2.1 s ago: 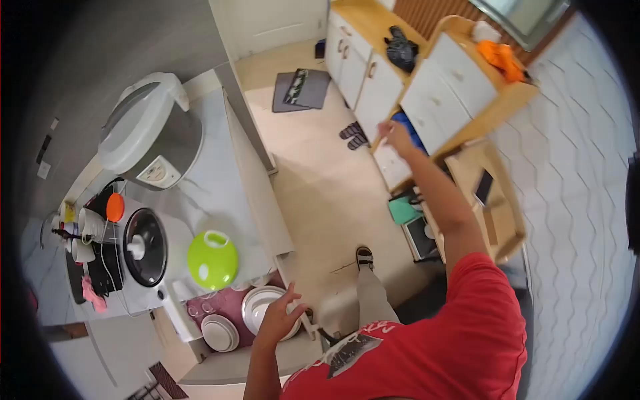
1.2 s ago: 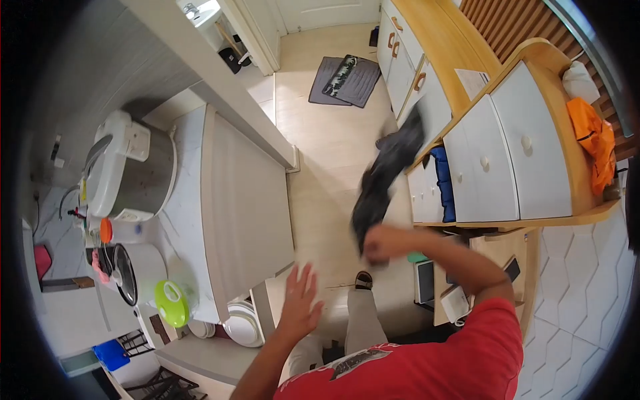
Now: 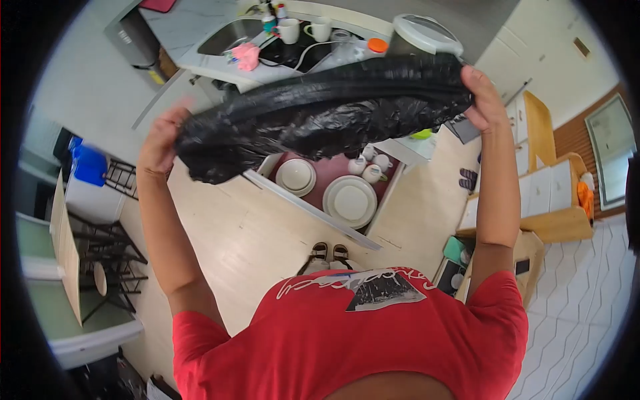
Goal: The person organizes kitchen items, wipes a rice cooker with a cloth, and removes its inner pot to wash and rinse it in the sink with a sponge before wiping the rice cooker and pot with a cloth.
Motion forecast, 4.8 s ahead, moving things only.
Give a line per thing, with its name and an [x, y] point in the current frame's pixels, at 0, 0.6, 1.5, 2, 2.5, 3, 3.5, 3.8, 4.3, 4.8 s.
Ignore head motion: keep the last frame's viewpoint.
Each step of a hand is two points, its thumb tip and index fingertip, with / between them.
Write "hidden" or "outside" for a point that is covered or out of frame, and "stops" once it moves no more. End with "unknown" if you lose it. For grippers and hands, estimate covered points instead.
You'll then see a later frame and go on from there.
black plastic trash bag: [320, 112] [171, 155] [146, 83] [170, 58] [153, 69] [155, 68] [172, 69] [170, 63] [167, 61] [180, 67]
left hand: [193, 130]/[206, 117] [124, 172]/[120, 159] [193, 130]/[152, 104] [215, 86]/[216, 81] [162, 91]/[165, 87] [174, 78]/[179, 79] [192, 88]/[197, 86] [193, 86]/[199, 84] [194, 79]/[199, 78] [184, 97]/[188, 101]
right hand: [465, 67]/[445, 67] [319, 21]/[322, 24] [210, 28]/[209, 33] [185, 38]/[188, 36] [160, 84]/[167, 79] [180, 78]/[183, 80] [197, 83]/[199, 88] [206, 76]/[211, 80] [194, 81]/[196, 82] [259, 68]/[256, 67]

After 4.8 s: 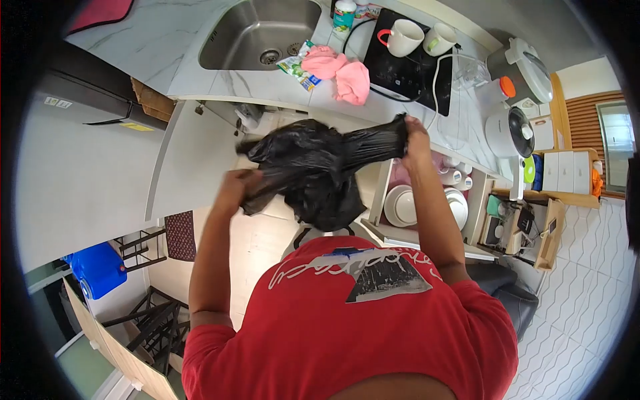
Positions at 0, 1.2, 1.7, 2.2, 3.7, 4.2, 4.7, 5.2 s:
black plastic trash bag: [315, 168] [204, 21] [246, 98] [285, 62] [311, 20] [326, 30] [315, 27] [312, 22]
clear plastic container: [470, 73] [470, 73] [470, 73] [477, 69] [396, 3] [324, 18] stops
clear plastic bottle: [455, 128] [455, 128] [455, 128] [455, 128] [455, 128] [455, 128] [452, 161] [297, 58]
left hand: [257, 172]/[261, 172] [137, 140]/[126, 136] [119, 149]/[127, 122] [137, 59]/outside [242, 6]/outside outside outside outside
right hand: [407, 120]/[401, 117] [390, 30]/[402, 17] [369, 97]/[358, 71] [470, 66]/[478, 61] [395, 29]/[395, 25] [467, 131]/[482, 148] [469, 158]/[473, 161] [410, 25]/[422, 18]

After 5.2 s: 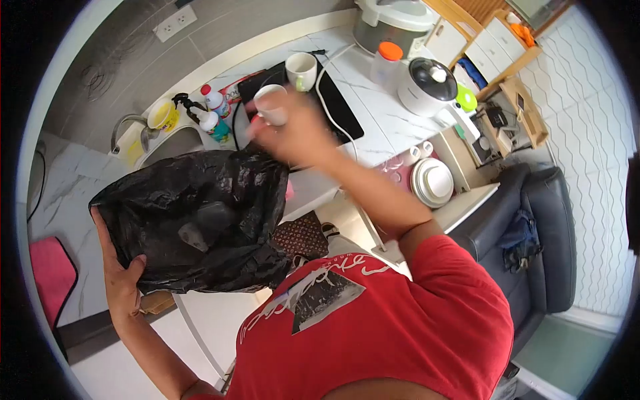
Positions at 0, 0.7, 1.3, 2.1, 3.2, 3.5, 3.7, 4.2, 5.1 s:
black plastic trash bag: [195, 220] [204, 223] [209, 228] [191, 248] [274, 304] [299, 299] [315, 316] [324, 343] [330, 331]
clear jar with orange lid: [386, 62] [250, 136] [178, 261] hidden hidden hidden hidden hidden hidden
white mug with green handle: [301, 71] [301, 71] [301, 71] [301, 71] [283, 346] hidden hidden hidden hidden
left hand: [142, 267]/[101, 203] [143, 262]/[99, 208] [143, 278]/[98, 227] [137, 309]/[86, 257] [275, 371]/[220, 352] [309, 355]/[287, 341] [319, 357]/[302, 349] [323, 375]/[306, 372] [318, 332]/[309, 327]
right hand: [257, 134]/[260, 110] [270, 136]/[262, 83] [277, 117]/[274, 102] [218, 264]/[214, 264] [307, 350]/[263, 348] [311, 336]/[298, 329] [322, 333]/[317, 328] [333, 334]/[331, 331] [444, 246]/[436, 248]

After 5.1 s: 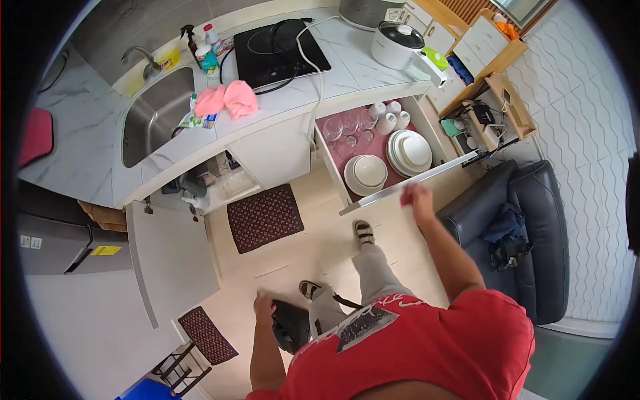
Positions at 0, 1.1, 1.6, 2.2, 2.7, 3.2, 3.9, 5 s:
white cutlery drawer: [368, 102] [358, 119] [399, 122] [402, 136] [390, 127] stops
green and white Ariel sachet: [198, 119] [198, 119] [198, 119] [198, 119] [191, 111] [195, 126] [119, 189] [125, 183]
pink cloth: [210, 101] [210, 101] [210, 101] [210, 101] [210, 101] [211, 112] [190, 141] [190, 141]
brown spray bottle: [191, 44] [191, 44] [191, 44] [191, 44] [191, 44] [191, 44] [191, 44] [104, 124]
white bottle with teal label: [207, 59] [207, 59] [207, 59] [207, 59] [207, 59] [207, 59] [204, 58] [125, 103]
left hand: [268, 296]/[261, 291] [306, 118]/[297, 123] [335, 148]/[313, 153] [349, 187]/[340, 182] [209, 108]/[202, 101] [182, 121]/[179, 111] [128, 148]/[118, 144] [115, 119]/[102, 124]
right hand: [414, 184]/[406, 189] [404, 103]/[391, 103] [438, 132]/[437, 134] [449, 166]/[446, 156] [367, 102]/[363, 98] [221, 103]/[210, 97] [198, 50]/[205, 38] [119, 103]/[120, 89]

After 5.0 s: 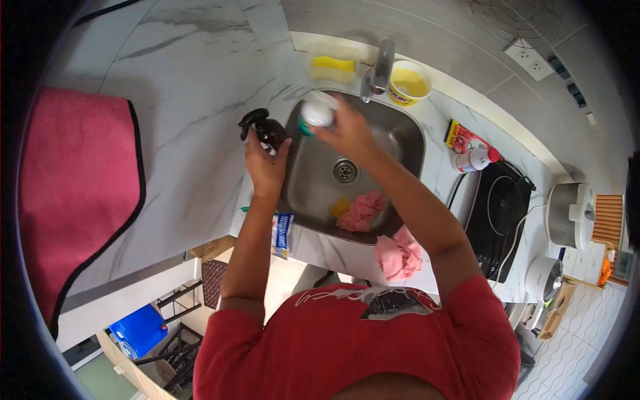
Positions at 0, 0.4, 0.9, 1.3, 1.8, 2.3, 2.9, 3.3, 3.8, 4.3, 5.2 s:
pink cloth: [363, 211] [363, 211] [363, 211] [363, 211] [363, 211] [362, 212] [360, 213] [346, 215] [486, 248] [509, 252] [513, 251]
pink cloth: [398, 254] [398, 254] [398, 254] [398, 254] [398, 254] [398, 254] [398, 254] [398, 254] [398, 254] [409, 253] [411, 257]
brown spray bottle: [266, 130] [256, 107] stops
white bottle with teal label: [316, 113] [268, 88] [273, 95] stops
small white bottle with red cap: [475, 159] [475, 159] [478, 155] [326, 149] [247, 139] stops
red Downy sachet: [464, 139] [464, 139] [464, 139] [464, 139] [458, 150] [273, 177] [239, 185] [240, 193] [240, 206] stops
left hand: [293, 142]/[261, 124] [285, 115]/[252, 106] [334, 154]/[310, 139] [346, 166]/[303, 133] [264, 150]/[231, 141] [271, 215]/[263, 188] [231, 209]/[237, 179] [230, 211]/[234, 185] [292, 230]/[286, 201] [409, 270]/[412, 256] [546, 315]/[554, 289]
right hand: [316, 128]/[328, 97] [281, 102]/[281, 73] [463, 164]/[487, 159] [422, 152]/[441, 126] [433, 150]/[436, 150] [286, 160]/[281, 164] [361, 228]/[368, 226] [352, 221]/[354, 218] [520, 271]/[522, 268] [522, 267]/[528, 260] [527, 306]/[531, 307]

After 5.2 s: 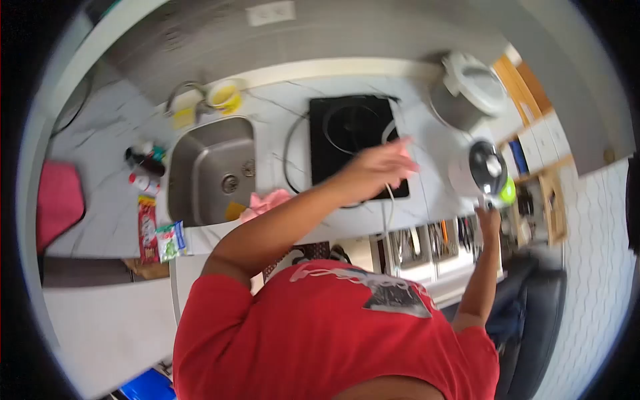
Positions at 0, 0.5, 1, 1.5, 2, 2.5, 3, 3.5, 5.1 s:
white electric pot with handle: [477, 170] [482, 245] [468, 277] [463, 270] [459, 274] [441, 292] [448, 297] [486, 340] [492, 334]
glass pot lid with white knob: [488, 167] [493, 242] [477, 280] [466, 301] [420, 294] stops
glass chopper bowl with green lid: [506, 190] [506, 190] [506, 190] [506, 190] [500, 184] [498, 191] [500, 195] [478, 173] [488, 326]
left hand: [412, 168]/[413, 139] [294, 189]/[296, 173] [322, 193]/[326, 176] [480, 206]/[476, 179] [496, 199]/[516, 182] [493, 199]/[512, 188] [491, 200]/[517, 190] [478, 187]/[483, 165] [453, 322]/[458, 314]
right hand: [477, 209]/[487, 208] [463, 283]/[470, 289] [444, 285]/[445, 296] [438, 283]/[442, 292] [437, 289]/[439, 294] [407, 314]/[422, 315] [416, 324]/[430, 322] [465, 348]/[467, 350] [420, 309]/[426, 304]

